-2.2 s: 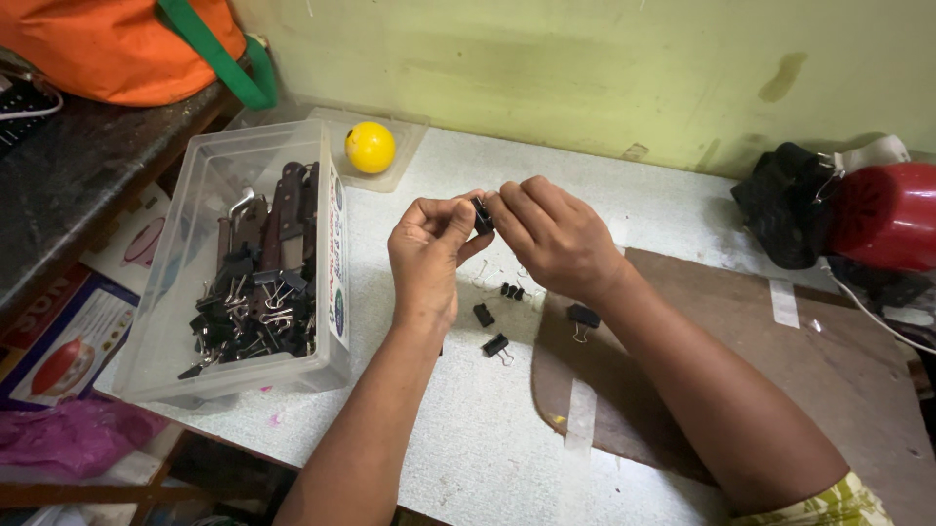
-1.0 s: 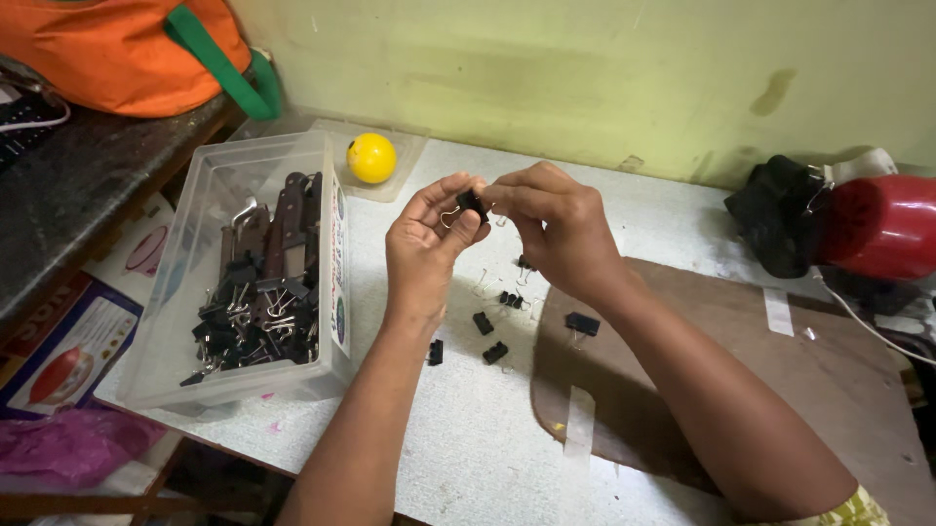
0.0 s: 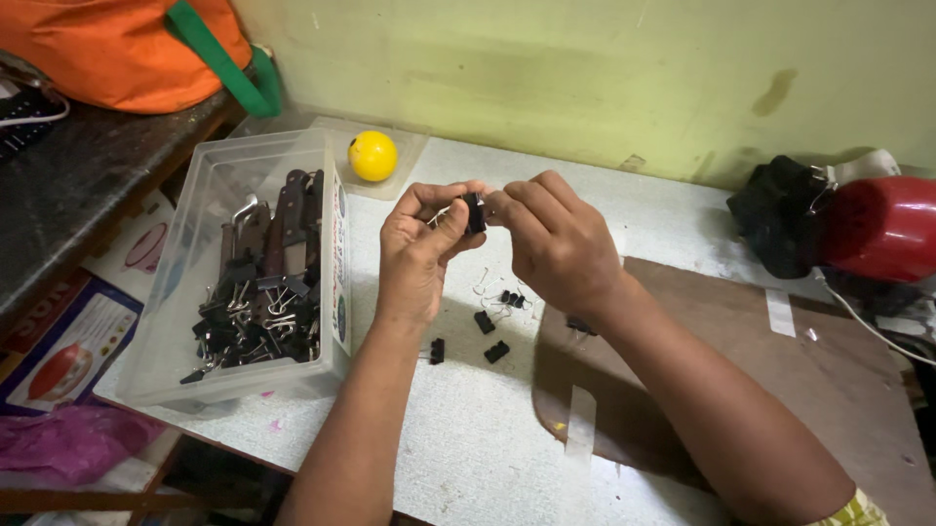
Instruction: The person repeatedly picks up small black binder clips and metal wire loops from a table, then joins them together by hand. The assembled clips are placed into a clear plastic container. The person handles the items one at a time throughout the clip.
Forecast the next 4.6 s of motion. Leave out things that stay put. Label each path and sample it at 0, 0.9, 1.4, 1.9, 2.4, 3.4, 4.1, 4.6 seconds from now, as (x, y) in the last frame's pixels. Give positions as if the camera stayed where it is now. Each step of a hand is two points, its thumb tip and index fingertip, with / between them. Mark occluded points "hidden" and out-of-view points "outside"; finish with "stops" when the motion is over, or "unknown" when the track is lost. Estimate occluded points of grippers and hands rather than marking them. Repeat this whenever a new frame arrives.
left hand: (462, 208)/(458, 196) (459, 214)/(446, 206) (461, 216)/(461, 196) (461, 214)/(454, 208) (459, 215)/(449, 215) (473, 217)/(462, 209) (473, 219)/(458, 216) (485, 226)/(473, 209)
right hand: (506, 210)/(492, 193) (503, 214)/(488, 195) (501, 228)/(483, 190) (503, 225)/(485, 198) (504, 225)/(483, 198) (510, 229)/(485, 191) (493, 221)/(489, 200) (513, 220)/(494, 204)

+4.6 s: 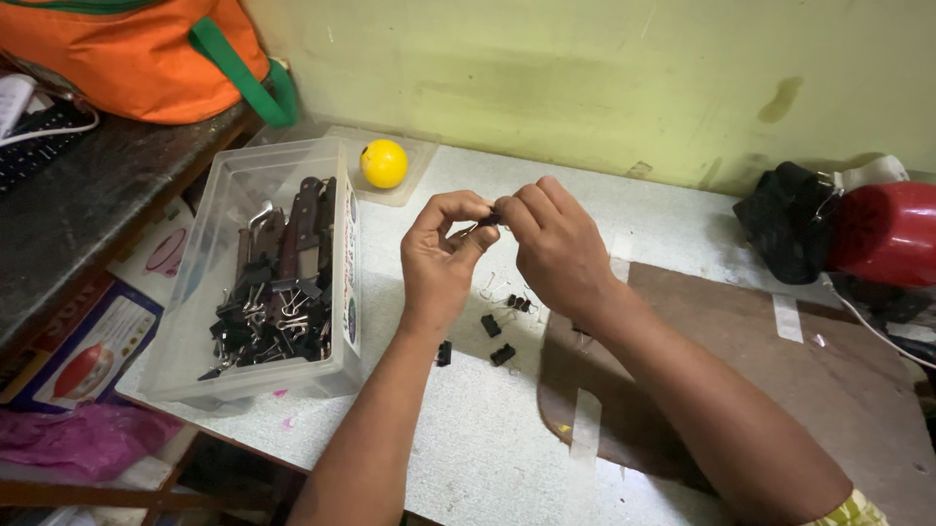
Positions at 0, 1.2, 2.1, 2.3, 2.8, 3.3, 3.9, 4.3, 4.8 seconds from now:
black binder clip: (490, 219) (484, 227) (477, 226) (485, 224) (489, 227) (491, 223) (512, 233) (543, 255) (563, 277)
metal wire clip handle: hidden (493, 213) hidden hidden hidden (506, 220) (546, 188) (585, 255) (607, 266)
left hand: (495, 231)/(483, 215) (473, 219)/(467, 211) (473, 224)/(457, 218) (484, 226)/(466, 218) (494, 233)/(476, 204) (498, 229)/(483, 202) (511, 231)/(516, 209) (536, 251)/(537, 243) (562, 266)/(560, 265)
right hand: (522, 225)/(504, 209) (514, 218)/(502, 208) (509, 230)/(499, 219) (520, 224)/(506, 222) (517, 225)/(510, 225) (511, 220)/(512, 221) (553, 183)/(562, 169) (605, 274)/(602, 247) (608, 269)/(599, 272)

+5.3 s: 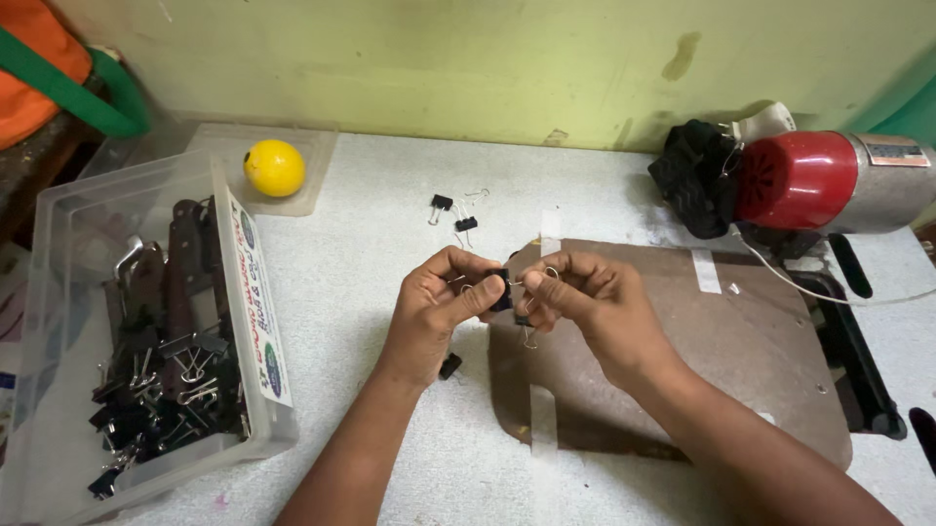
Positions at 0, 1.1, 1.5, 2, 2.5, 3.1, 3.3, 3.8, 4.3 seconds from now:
metal wire clip handle: (537, 278) (534, 277) (535, 282) (517, 274) hidden hidden hidden hidden (515, 278)
left hand: (496, 281)/(493, 277) (499, 287)/(491, 278) (507, 291)/(503, 270) (504, 285)/(503, 270) (508, 288)/(512, 272) (514, 290)/(518, 274) (513, 290)/(514, 276) (510, 288)/(507, 273) (483, 273)/(491, 262)
right hand: (537, 280)/(525, 286) (533, 287)/(525, 283) (530, 289)/(527, 268) (537, 292)/(523, 262) (548, 303)/(526, 264) (556, 291)/(530, 268) (561, 297)/(532, 270) (548, 287)/(519, 269) (531, 291)/(510, 271)

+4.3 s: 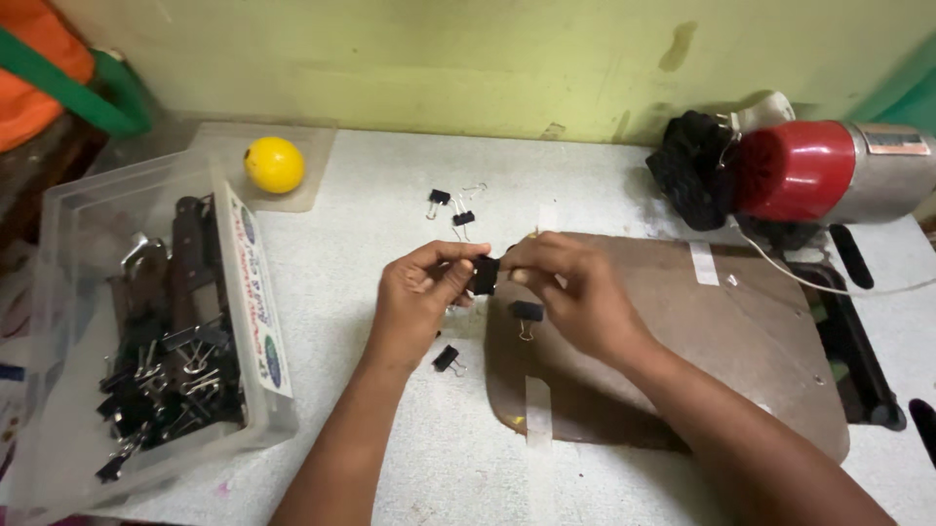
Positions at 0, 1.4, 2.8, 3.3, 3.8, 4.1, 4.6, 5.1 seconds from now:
black binder clip: (484, 275) (470, 279) (446, 268) (110, 330) hidden hidden hidden hidden
black binder clip: (526, 311) (526, 311) (526, 311) (526, 311) (526, 311) (526, 311) (526, 311) (523, 330)
left hand: (475, 263)/(484, 252) (494, 281)/(485, 274) (473, 268)/(472, 259) (148, 332)/(92, 316) (199, 386)/(181, 388) (218, 349)/(223, 336) (440, 292)/(441, 256) (445, 280)/(451, 256)
right hand: (523, 280)/(503, 260) (503, 289)/(505, 286) (513, 277)/(510, 267) (423, 395)/(419, 381) (380, 324)/(377, 310) (455, 248)/(452, 238) (525, 263)/(518, 249) (544, 347)/(500, 319)

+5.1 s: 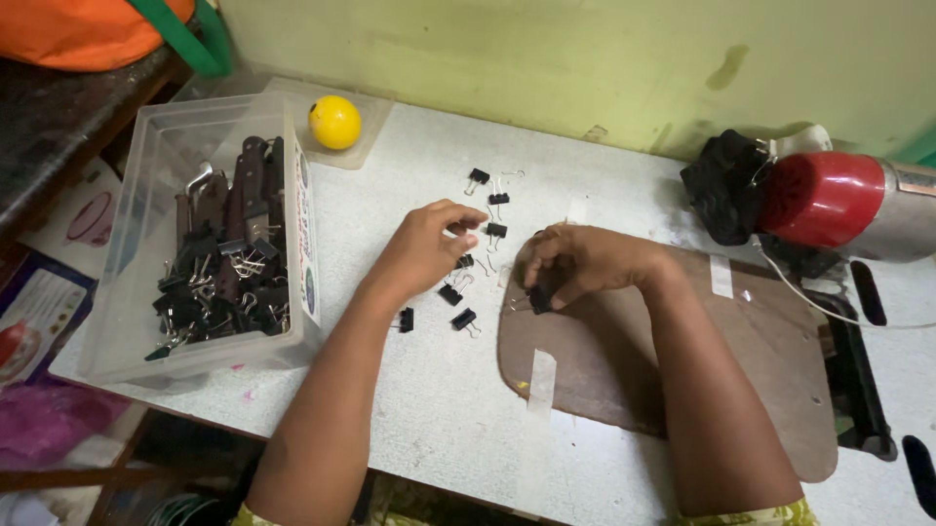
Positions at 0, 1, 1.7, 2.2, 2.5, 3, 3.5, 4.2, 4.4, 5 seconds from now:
black binder clip: (540, 300) (398, 152) (386, 163) (383, 159) (396, 161) (422, 157) (439, 161) (465, 194) (472, 201) (482, 241)
metal wire clip handle: hidden hidden (443, 246) (445, 233) (446, 225) (448, 210) (448, 181) (475, 166) (480, 163) (498, 153)
left hand: (476, 239)/(485, 219) (377, 163)/(386, 154) (398, 206)/(383, 143) (401, 195)/(381, 144) (415, 190)/(399, 148) (408, 158)/(416, 148) (417, 157)/(418, 163) (452, 186)/(450, 193) (464, 213)/(481, 193) (495, 202)/(499, 221)
right hand: (557, 316)/(520, 283) (454, 254)/(464, 216) (547, 190)/(534, 181) (436, 257)/(460, 227) (440, 260)/(457, 231) (448, 210)/(451, 197) (445, 205)/(453, 201) (473, 209)/(471, 211) (482, 215)/(484, 208) (546, 118)/(486, 143)

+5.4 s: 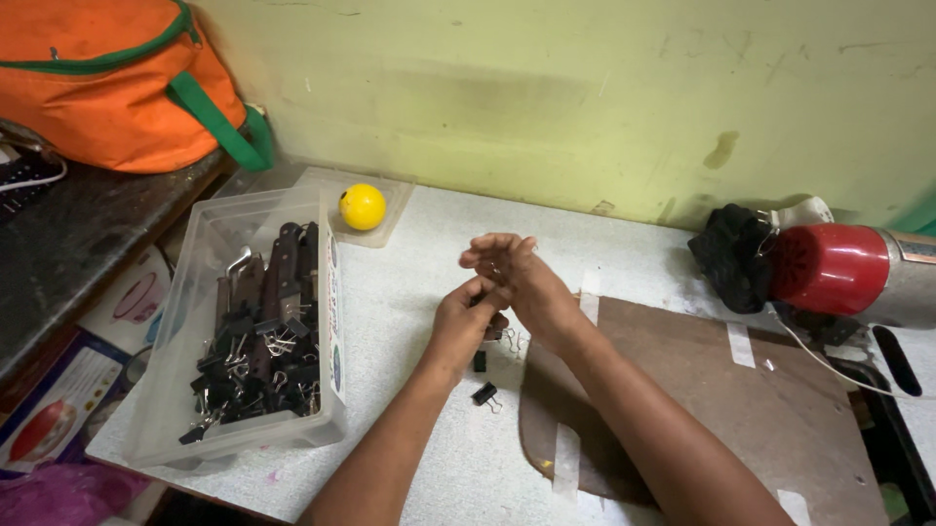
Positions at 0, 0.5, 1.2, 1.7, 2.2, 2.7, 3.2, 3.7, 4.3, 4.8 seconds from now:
black binder clip: (496, 326) (492, 307) (486, 276) (498, 284) (489, 278) stops
metal wire clip handle: (493, 267) (517, 249) (546, 225) (516, 266) (511, 257) (507, 261) (502, 265) (498, 270) stops
left hand: (506, 291)/(506, 302) (493, 276)/(490, 284) (486, 286)/(494, 247) (493, 274)/(504, 264) (481, 267)/(500, 259) (482, 267)/(500, 259) (483, 269)/(494, 258) (471, 263)/(493, 258) (472, 262)/(490, 256) (471, 263)/(481, 260)
right hand: (530, 236)/(475, 246) (487, 266)/(457, 254) (561, 220)/(560, 216) (527, 250)/(523, 252) (522, 255)/(519, 251) (516, 262)/(513, 258) (516, 272)/(504, 258) (524, 273)/(505, 263) (525, 275)/(505, 271) (522, 273)/(506, 274)

